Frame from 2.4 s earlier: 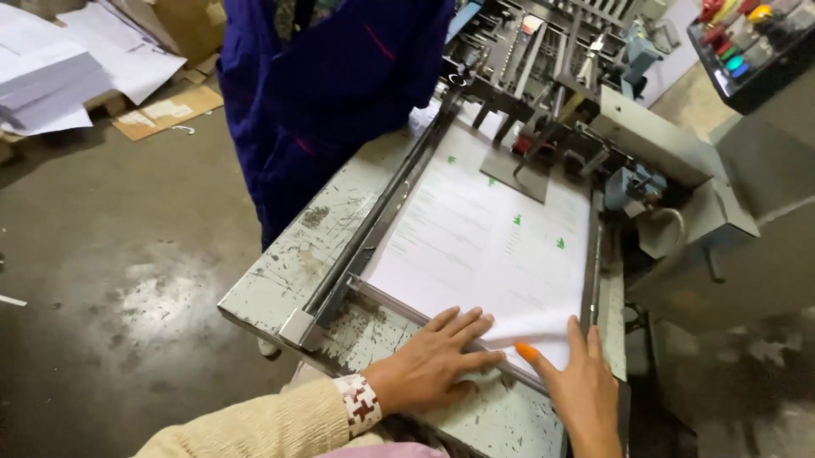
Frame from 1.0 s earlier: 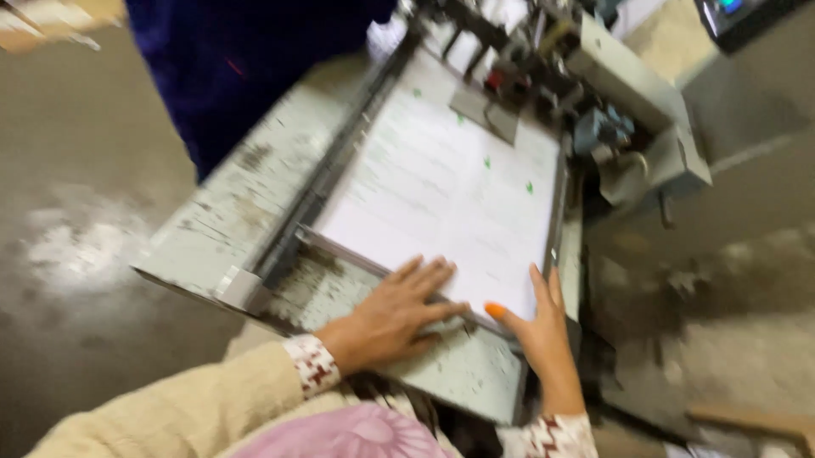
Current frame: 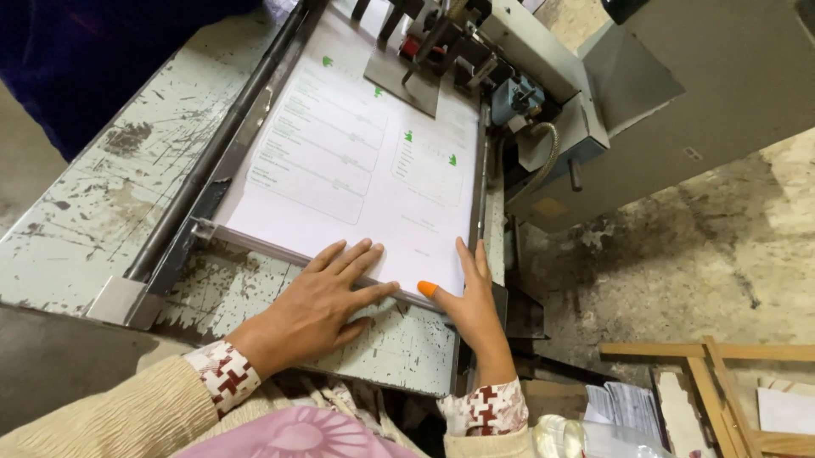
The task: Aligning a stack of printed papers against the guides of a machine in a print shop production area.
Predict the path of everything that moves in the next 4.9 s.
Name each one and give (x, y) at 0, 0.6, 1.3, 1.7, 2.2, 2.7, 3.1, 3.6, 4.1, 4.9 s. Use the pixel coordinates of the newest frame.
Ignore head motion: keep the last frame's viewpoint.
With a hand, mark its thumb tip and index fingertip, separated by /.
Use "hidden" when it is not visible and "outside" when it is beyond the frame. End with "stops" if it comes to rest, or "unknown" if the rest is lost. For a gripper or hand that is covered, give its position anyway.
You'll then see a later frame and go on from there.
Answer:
right hand: (416, 285)/(461, 240) (411, 268)/(464, 242) (407, 272)/(462, 238) (411, 279)/(458, 239) (408, 270)/(460, 238) stops

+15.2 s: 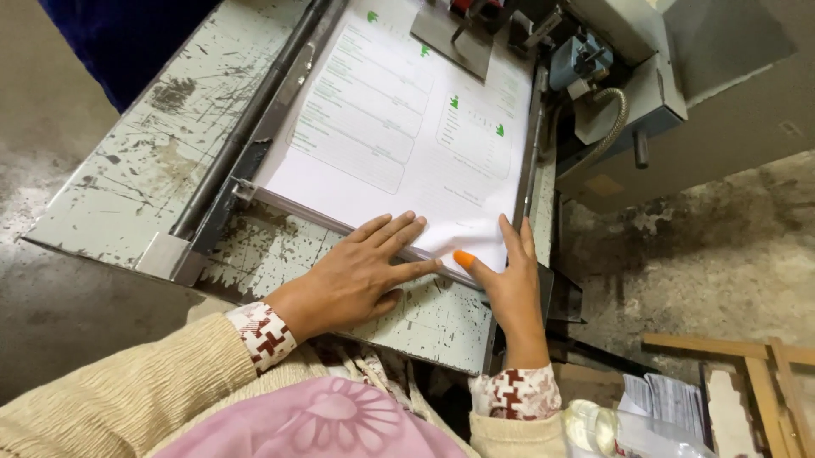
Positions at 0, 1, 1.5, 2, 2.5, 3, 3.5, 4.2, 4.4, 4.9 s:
stack of printed paper sheets: (404, 125) (403, 123) (406, 127) (426, 132) stops
right hand: (452, 256)/(503, 216) (456, 256)/(501, 218) (452, 252)/(502, 219) (467, 267)/(506, 222) stops

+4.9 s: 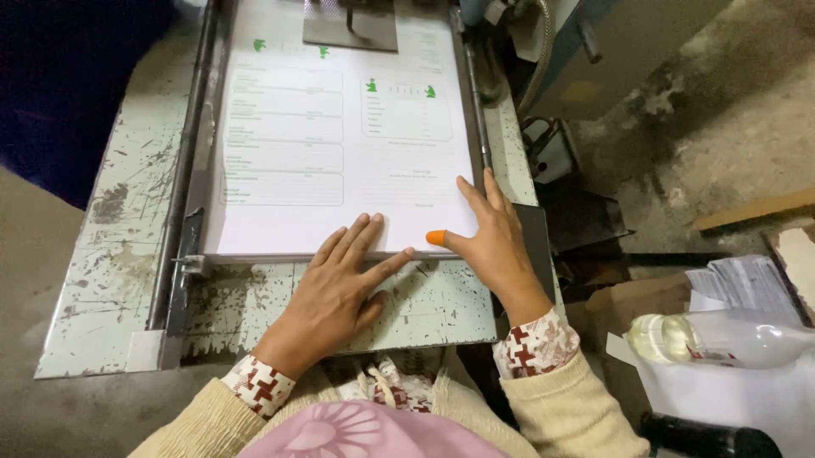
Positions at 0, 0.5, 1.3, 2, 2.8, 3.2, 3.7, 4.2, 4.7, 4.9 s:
right hand: (430, 238)/(460, 181) (433, 235)/(460, 181) (430, 240)/(459, 183) (430, 242)/(459, 184) (426, 233)/(460, 182) (417, 228)/(461, 179) (429, 238)/(461, 182) stops

